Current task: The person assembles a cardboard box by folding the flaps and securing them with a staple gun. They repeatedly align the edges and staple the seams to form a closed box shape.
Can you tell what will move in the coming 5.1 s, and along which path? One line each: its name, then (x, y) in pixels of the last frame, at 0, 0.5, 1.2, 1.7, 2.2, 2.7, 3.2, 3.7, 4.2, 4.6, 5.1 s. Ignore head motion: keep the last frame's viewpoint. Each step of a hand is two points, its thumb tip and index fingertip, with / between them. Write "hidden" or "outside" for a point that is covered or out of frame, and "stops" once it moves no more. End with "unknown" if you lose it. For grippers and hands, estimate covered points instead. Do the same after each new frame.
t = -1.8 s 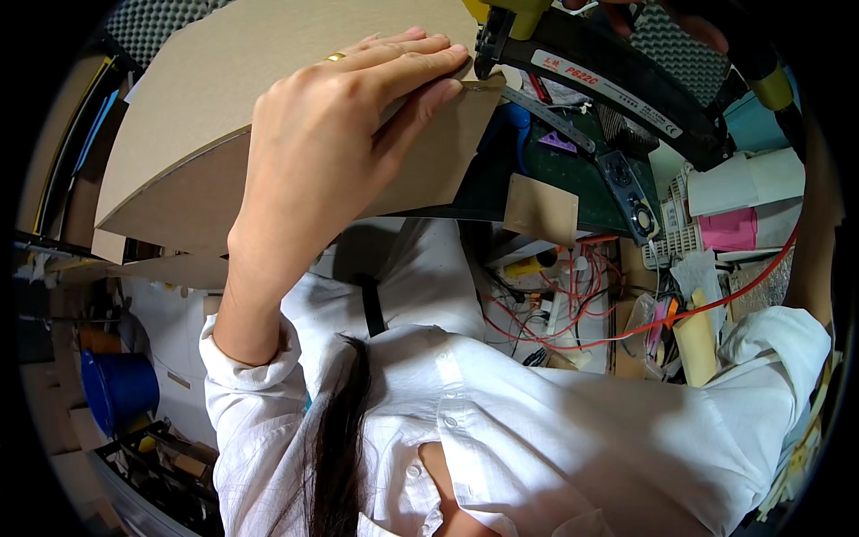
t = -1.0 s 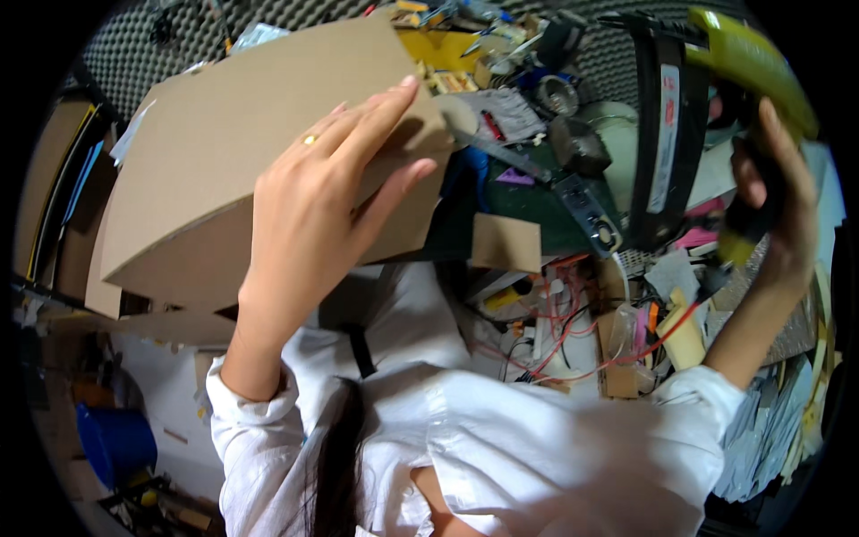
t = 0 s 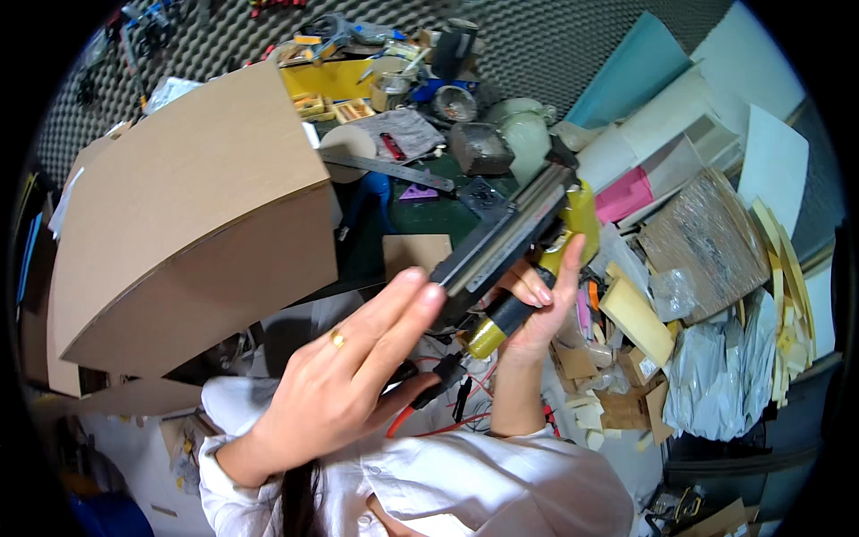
yellow and black pneumatic staple gun: (523, 248) (499, 217) (451, 108) (386, 70) (302, 107) (286, 98) (243, 140) (208, 168) (187, 176) (182, 180) (164, 196)
left hand: (423, 383)/(435, 295) (372, 499)/(439, 374) (151, 281)/(143, 240) (151, 277)/(148, 240) (154, 275)/(151, 242) (172, 259)/(144, 249) (148, 278)/(144, 243) (145, 278)/(138, 248) stops
right hand: (581, 241)/(543, 223) (532, 237)/(469, 251) (517, 76)/(494, 102) (431, 3)/(467, 14) (258, 47)/(346, 36) (235, 48)/(323, 35) (154, 89)/(245, 59) (114, 124)/(194, 85) (101, 141)/(172, 100) (101, 155)/(164, 110) (100, 199)/(151, 152)

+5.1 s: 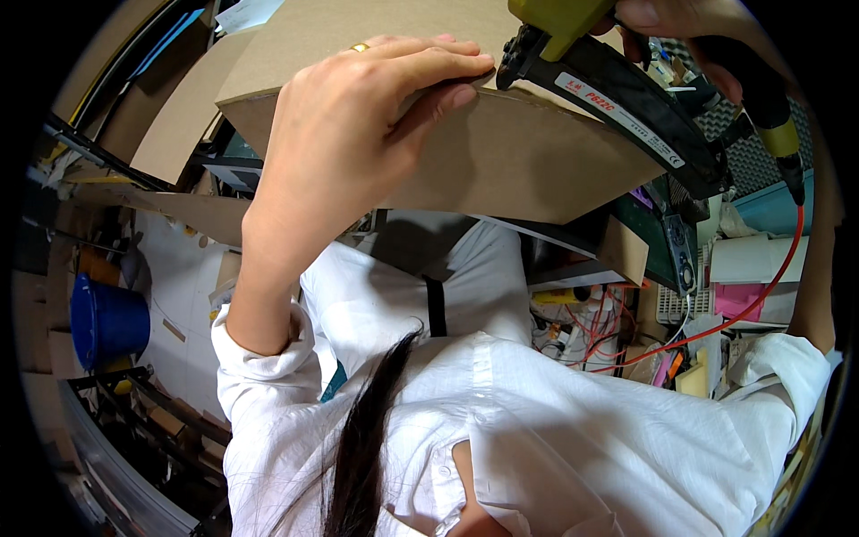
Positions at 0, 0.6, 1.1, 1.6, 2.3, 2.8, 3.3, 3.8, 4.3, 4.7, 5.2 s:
yellow and black pneumatic staple gun: (635, 67) (629, 61) (629, 62) (673, 57) (524, 5) (518, 6) (503, 8) (499, 6) (504, 7) (510, 9) (523, 10)
large brown cardboard box: (450, 89) (445, 89) (449, 87) (443, 85) (412, 90) (401, 91) (404, 93) (401, 93) stops
left hand: (457, 91)/(477, 63) (454, 88)/(473, 61) (456, 89)/(475, 62) (354, 106)/(340, 33) (338, 87)/(343, 46) (342, 86)/(341, 50) (342, 85)/(343, 50) (337, 84)/(342, 49) (335, 86)/(339, 48) stops
right hand: outside/(603, 12) (593, 15)/(594, 15) (590, 6)/(595, 9) (625, 18)/(610, 9) outside outside outside outside outside outside outside

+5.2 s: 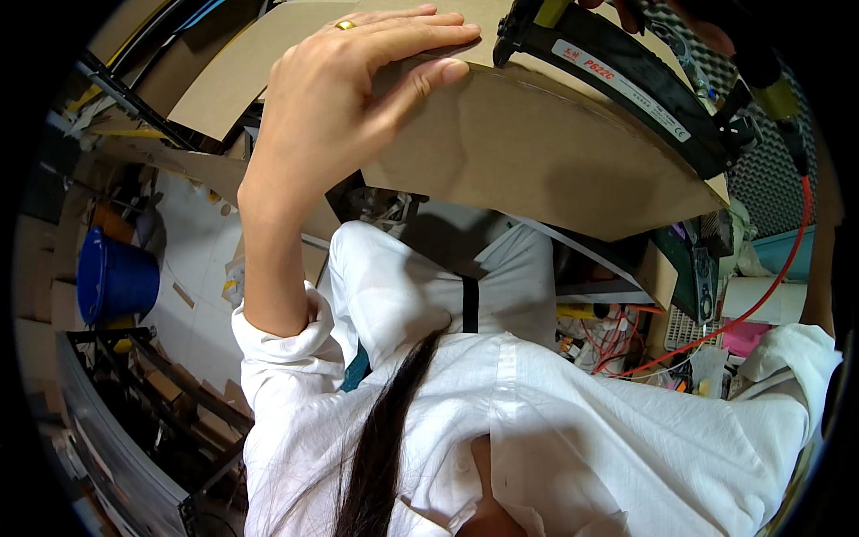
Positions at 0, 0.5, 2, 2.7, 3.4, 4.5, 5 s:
yellow and black pneumatic staple gun: (638, 51) (779, 172) (777, 207) (751, 269) (650, 250) (684, 269) (684, 269)
large brown cardboard box: (521, 91) (600, 114) (584, 115) (571, 104) (545, 89) (567, 92) (522, 117)
left hand: (466, 71)/(475, 29) (550, 92)/(553, 55) (648, 151)/(664, 129) (621, 142)/(637, 114) (312, 57)/(292, 25) (340, 88)/(322, 62) (236, 108)/(212, 83)
right hand: (616, 1)/outside (772, 130)/(758, 118) (761, 152)/(745, 142) (746, 263)/(750, 256) (643, 265)/(662, 232) (652, 210)/(669, 180) (561, 320)/(613, 254)

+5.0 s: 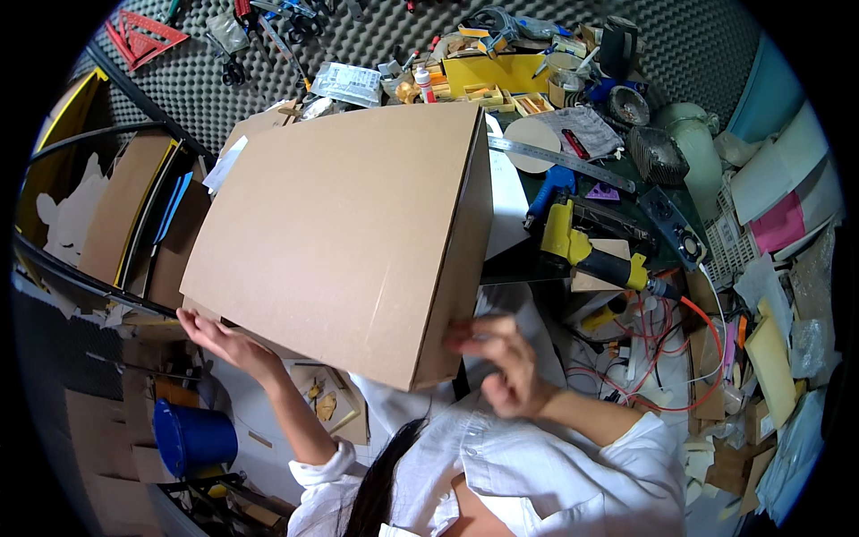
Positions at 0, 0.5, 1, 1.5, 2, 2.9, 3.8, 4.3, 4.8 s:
large brown cardboard box: (356, 235) (359, 256) (330, 285) (319, 280) (302, 282) (293, 275) (299, 274) (293, 270) (304, 295)
blank white paper sheet: (505, 226) (492, 246) (483, 262) (465, 262) (469, 250) (560, 146) (550, 151) stops
dark pen: hidden hidden (421, 171) (421, 171) (421, 171) (421, 171) (515, 109) (540, 126) (540, 126)
left hand: (201, 323)/(188, 304) (424, 393)/(290, 373) (282, 470)/(218, 398) (249, 457)/(201, 388) (218, 451)/(188, 389) (195, 413)/(179, 363) (208, 410)/(201, 369) (222, 404)/(203, 382) (220, 427)/(211, 392)
right hand: (464, 373)/(479, 295) (510, 196)/(490, 180) (492, 256)/(492, 224) (485, 299)/(494, 319) (522, 228)/(538, 243) (629, 133)/(645, 119) (532, 113)/(533, 106) (353, 73)/(326, 107) (409, 93)/(367, 122)

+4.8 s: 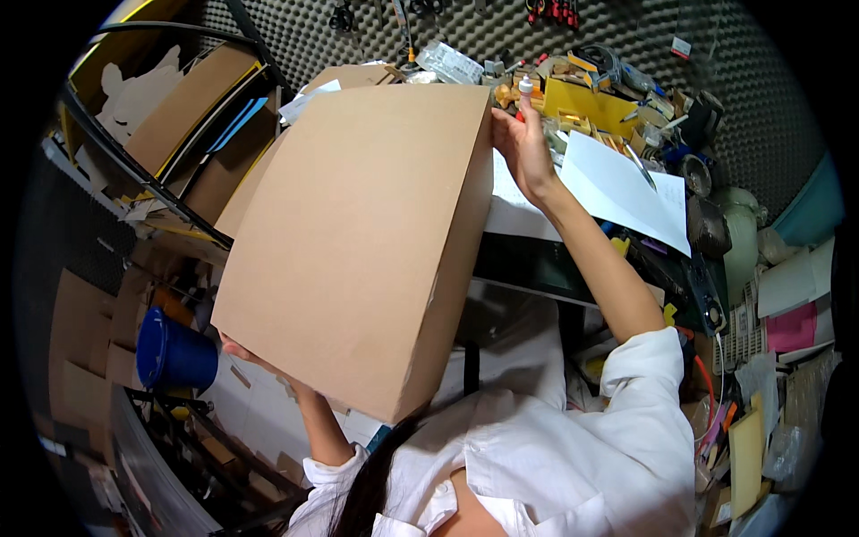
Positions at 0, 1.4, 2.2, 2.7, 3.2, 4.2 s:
large brown cardboard box: (365, 242) (463, 183) (461, 175) (431, 179) (421, 178) (423, 173)
left hand: (227, 345)/(226, 309) (271, 234)/(267, 215) (275, 219)/(272, 202) (286, 218)/(283, 203) (293, 220)/(289, 207) (292, 221)/(289, 210)
right hand: (524, 96)/(473, 107) (618, 208)/(621, 171) (617, 191)/(615, 160) (639, 183)/(629, 170) (643, 173)/(635, 176) (639, 162)/(640, 189)

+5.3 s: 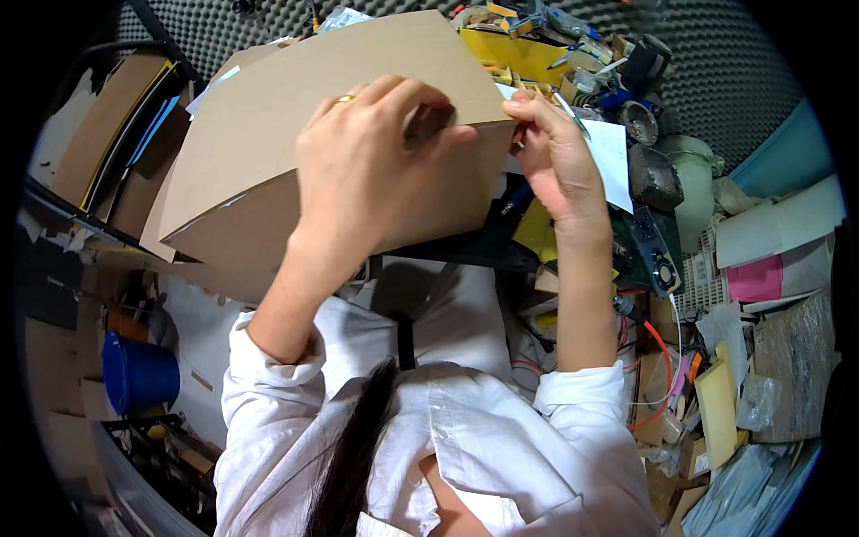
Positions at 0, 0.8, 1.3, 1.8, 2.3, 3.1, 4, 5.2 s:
large brown cardboard box: (342, 148) (347, 149) (295, 161) (342, 149) (311, 154) (286, 165) (362, 135) (244, 189)
left hand: (459, 133)/(432, 107) (142, 241)/(155, 231) (182, 228)/(180, 220) (191, 205)/(159, 197) (307, 179)/(273, 157) (170, 234)/(170, 211) (163, 230)/(167, 199) (187, 219)/(188, 195)
right hand: (510, 98)/(516, 107) (562, 101)/(548, 94) (565, 132)/(563, 126) (541, 111)/(533, 114) (523, 105)/(524, 105) (572, 125)/(564, 126) (588, 135)/(575, 129) (572, 264)/(578, 198)

